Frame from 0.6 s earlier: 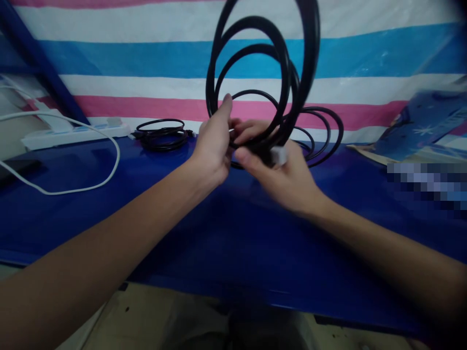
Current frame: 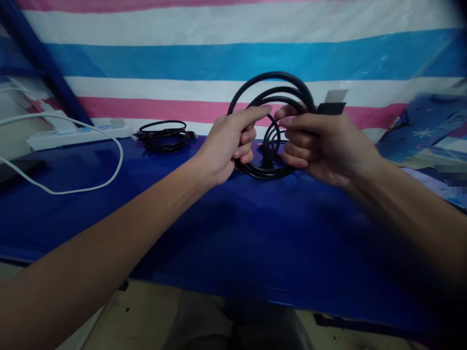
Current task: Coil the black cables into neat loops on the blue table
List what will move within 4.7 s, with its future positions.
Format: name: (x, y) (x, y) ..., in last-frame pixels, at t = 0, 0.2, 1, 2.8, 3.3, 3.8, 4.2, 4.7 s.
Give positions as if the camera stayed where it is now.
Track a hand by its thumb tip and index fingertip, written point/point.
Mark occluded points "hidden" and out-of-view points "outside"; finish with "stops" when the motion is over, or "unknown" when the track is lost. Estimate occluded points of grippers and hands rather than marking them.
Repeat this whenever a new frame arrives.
black HDMI cable: (271, 124) (279, 139) (279, 124) (339, 74) (277, 160) (278, 154) (282, 149) (289, 139)
left hand: (270, 108)/(256, 127) (288, 109)/(271, 134) (249, 82)/(243, 120) (226, 95)/(224, 124) (307, 140)/(273, 160) (292, 130)/(255, 156) (264, 107)/(247, 149) (250, 98)/(256, 131)
right hand: (282, 119)/(286, 121) (288, 137)/(288, 135) (275, 135)/(276, 130) (325, 96)/(341, 85) (284, 148)/(280, 150) unknown

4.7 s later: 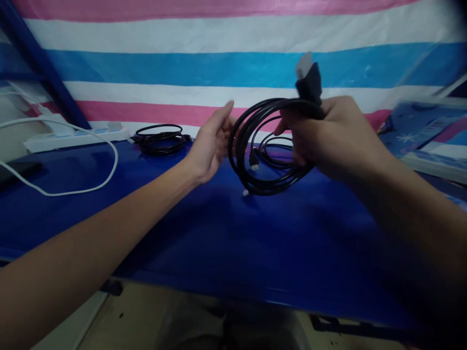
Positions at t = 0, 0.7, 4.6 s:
black HDMI cable: (274, 144) (270, 132) (171, 142)
left hand: (238, 106)/(244, 136) (322, 140)/(253, 184) (200, 131)/(183, 133)
right hand: (279, 115)/(286, 134) (256, 134)/(262, 161) (243, 170)/(244, 180)

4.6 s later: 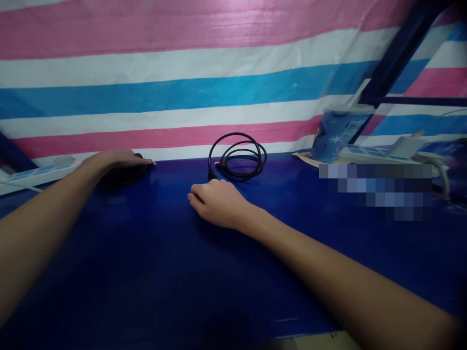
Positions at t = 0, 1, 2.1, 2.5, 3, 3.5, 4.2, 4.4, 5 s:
black HDMI cable: (125, 172) (110, 169) stops
black HDMI cable: (237, 158) (231, 167) (204, 176) (200, 174) (192, 176) (192, 176) (197, 175) (194, 174) (186, 180)
left hand: (155, 157)/(138, 161) (198, 177)/(207, 169) (180, 158)/(190, 159) (190, 163)/(203, 161) (181, 160)/(197, 161) (192, 171)/(199, 157) (189, 172)/(201, 166) (184, 169)/(184, 171) (186, 175)/(207, 157)
right hand: (191, 195)/(198, 203) (214, 188)/(207, 192) (201, 147)/(201, 168) (196, 163)/(194, 151) (192, 172)/(175, 164) (192, 169)/(193, 154) (188, 175)/(202, 186) (185, 170)/(189, 187) (170, 172)/(187, 194)

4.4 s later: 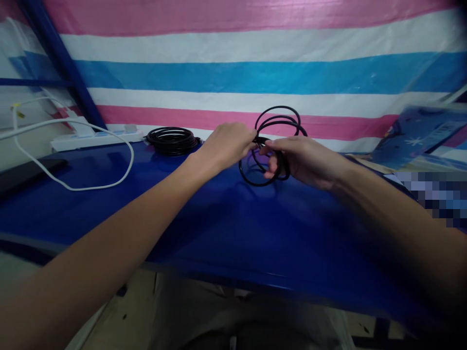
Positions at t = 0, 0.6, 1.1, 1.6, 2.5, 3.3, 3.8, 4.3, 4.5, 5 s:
black HDMI cable: (272, 146) (270, 148) (262, 153) (263, 142) (284, 120) (305, 125) (285, 144) (278, 169) (274, 168) (273, 165)
left hand: (252, 144)/(248, 147) (258, 147)/(281, 134) (262, 141)/(285, 130) (254, 122)/(257, 116) (257, 131)/(259, 132) (315, 149)/(318, 138) (308, 188)/(319, 181) (349, 230)/(308, 233) (352, 235)/(300, 234) (314, 208)/(281, 210)
right hand: (265, 140)/(264, 157) (265, 135)/(270, 160) (264, 133)/(275, 153) (257, 174)/(246, 155) (306, 90)/(323, 126) (334, 96)/(335, 135) (276, 148)/(281, 152) (266, 164)/(258, 166) (279, 159)/(258, 151) (282, 151)/(263, 132)

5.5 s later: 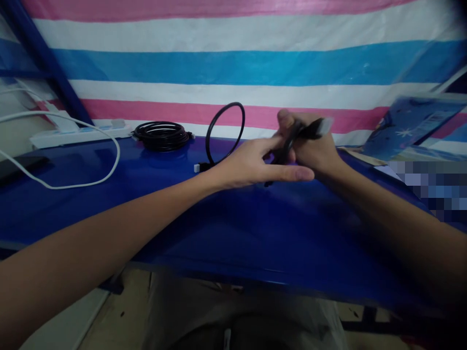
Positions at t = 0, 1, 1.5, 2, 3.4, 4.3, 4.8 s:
black HDMI cable: (281, 146) (283, 159) (284, 159) (302, 137) (366, 83) (273, 137) (282, 145)
left hand: (316, 176)/(298, 160) (303, 180)/(302, 179) (277, 180)/(267, 190) (257, 137)/(253, 149) (228, 94)/(236, 94) (270, 157)/(248, 161) (295, 172)/(265, 189)

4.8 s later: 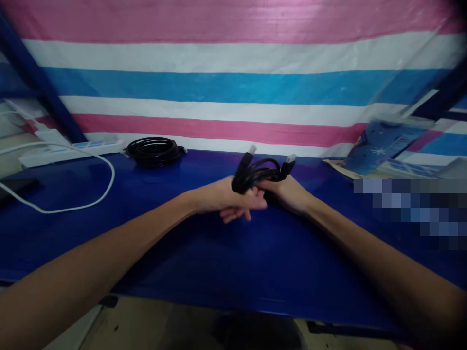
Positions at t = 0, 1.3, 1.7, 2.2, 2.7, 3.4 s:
black HDMI cable: (261, 175) (250, 177) (253, 183) (252, 186) (247, 187) (251, 186)
left hand: (269, 207)/(243, 220) (242, 151)/(239, 181) (256, 175)/(222, 188) (242, 146)/(220, 189) (246, 162)/(228, 186) (244, 189)/(225, 194)
right hand: (252, 181)/(246, 181) (257, 177)/(261, 179) (257, 186)/(252, 186) (263, 194)/(258, 194) (255, 177)/(263, 190) (262, 183)/(261, 186)

